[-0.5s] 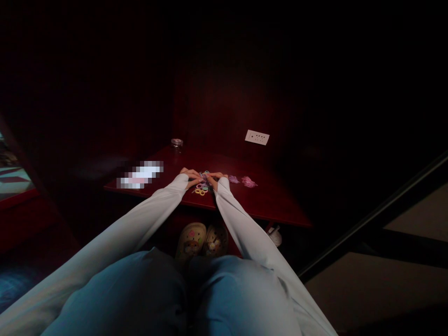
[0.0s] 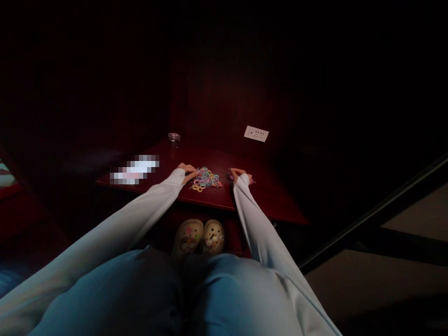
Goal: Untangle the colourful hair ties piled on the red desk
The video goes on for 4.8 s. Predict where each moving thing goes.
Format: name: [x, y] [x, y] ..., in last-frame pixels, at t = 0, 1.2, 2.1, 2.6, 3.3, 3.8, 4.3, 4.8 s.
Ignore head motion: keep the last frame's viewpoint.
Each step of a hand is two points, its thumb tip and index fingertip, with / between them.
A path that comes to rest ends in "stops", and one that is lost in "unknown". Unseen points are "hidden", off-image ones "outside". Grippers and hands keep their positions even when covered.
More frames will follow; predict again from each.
left hand: [199, 172]/[198, 176] [202, 180]/[199, 165] [202, 181]/[201, 166] [199, 176]/[199, 167] [197, 176]/[198, 170] [198, 176]/[198, 169] [195, 175]/[197, 168] [193, 167]/[192, 163]
right hand: [231, 166]/[230, 170] [208, 171]/[207, 174] [216, 168]/[216, 173] [241, 172]/[240, 174] [237, 180]/[237, 182] [232, 181]/[233, 181] [243, 177]/[243, 180] [253, 174]/[253, 180]

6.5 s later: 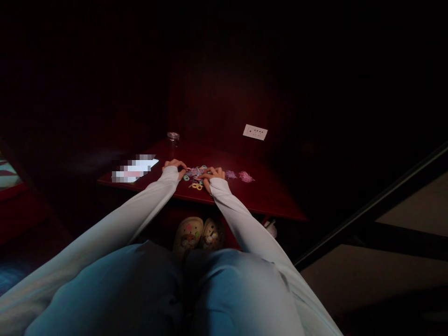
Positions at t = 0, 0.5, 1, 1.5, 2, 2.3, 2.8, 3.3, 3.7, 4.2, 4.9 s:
left hand: [186, 171]/[188, 171] [186, 172]/[186, 173] [189, 175]/[186, 175] [195, 172]/[190, 174] [197, 174]/[193, 175] [197, 172]/[194, 175] [193, 176]/[194, 176] [192, 176]/[191, 174] [192, 177]/[191, 175] [192, 177]/[192, 175] [182, 172]/[188, 169]
right hand: [205, 179]/[198, 179] [205, 179]/[199, 179] [205, 178]/[198, 179] [202, 176]/[199, 174] [196, 176]/[197, 176] [200, 174]/[199, 176] [203, 175]/[204, 175] [197, 180]/[199, 179] [195, 179]/[198, 180] [194, 178]/[197, 180] [219, 166]/[218, 170]

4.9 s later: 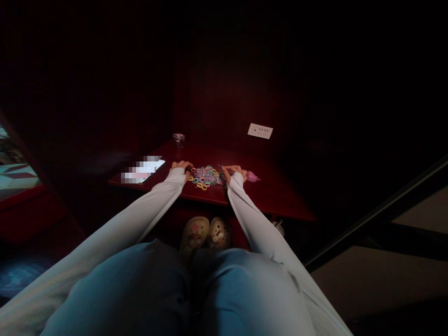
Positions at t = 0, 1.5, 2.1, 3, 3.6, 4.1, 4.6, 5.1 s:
left hand: [187, 173]/[192, 169] [193, 172]/[187, 174] [193, 171]/[192, 173] [203, 170]/[203, 173] [203, 168]/[201, 173] [204, 168]/[199, 174] [205, 166]/[195, 176] [206, 166]/[196, 178]
right hand: [223, 166]/[222, 170] [237, 169]/[236, 172] [234, 170]/[233, 174] [209, 166]/[207, 167] [229, 165]/[228, 168] [241, 167]/[240, 168] [202, 171]/[201, 168] [204, 172]/[204, 170]

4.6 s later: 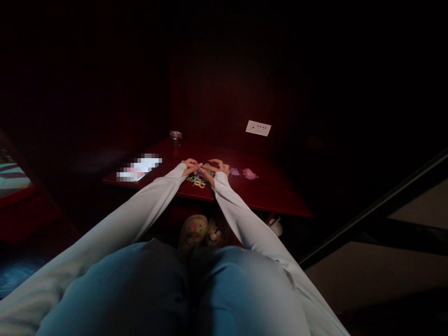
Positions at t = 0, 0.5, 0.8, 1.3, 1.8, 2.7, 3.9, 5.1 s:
left hand: [202, 164]/[193, 174] [204, 164]/[193, 176] [203, 164]/[193, 175] [198, 156]/[196, 173] [196, 156]/[197, 171] [202, 178]/[202, 176] [200, 176]/[202, 175] [191, 170]/[195, 169]
right hand: [199, 169]/[199, 166] [202, 169]/[202, 167] [199, 171]/[198, 169] [209, 167]/[208, 167] [235, 169]/[234, 171] [203, 176]/[204, 177] [243, 169]/[244, 172] [224, 174]/[223, 177]

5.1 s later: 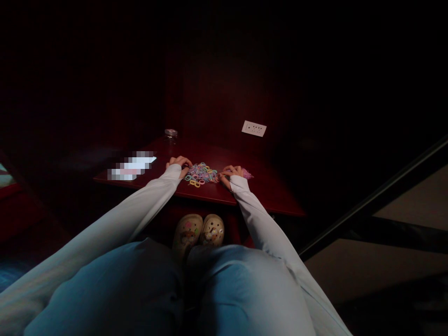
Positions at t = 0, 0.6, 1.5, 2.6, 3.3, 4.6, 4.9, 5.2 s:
left hand: [187, 168]/[191, 168] [188, 169]/[191, 169] [178, 163]/[184, 162] unknown
right hand: [220, 173]/[219, 176] [225, 170]/[223, 174] [216, 171]/[215, 174] [219, 169]/[218, 172] [208, 168]/[208, 171] [212, 172]/[210, 172] [196, 176]/[193, 171] [197, 176]/[196, 173]

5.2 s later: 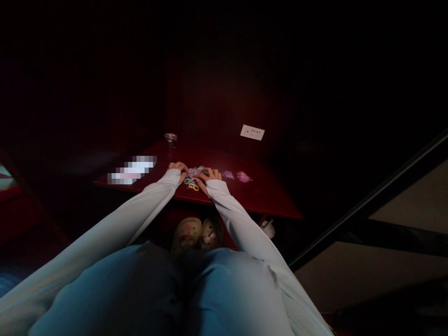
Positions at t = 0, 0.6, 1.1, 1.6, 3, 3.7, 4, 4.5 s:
pink hair tie: hidden hidden hidden hidden hidden [203, 174] [201, 176] [240, 174]
left hand: [184, 173]/[187, 174] [189, 175]/[187, 175] [190, 171]/[187, 173] [194, 172]/[192, 173] [193, 172]/[191, 174] [199, 177]/[201, 172] [199, 176]/[199, 176] [193, 171]/[191, 174]
right hand: [196, 180]/[195, 176] [197, 180]/[195, 178] [197, 178]/[196, 176] [194, 176]/[196, 172] [207, 170]/[206, 171] [205, 173]/[205, 174] [201, 175]/[201, 176] [242, 168]/[242, 171]

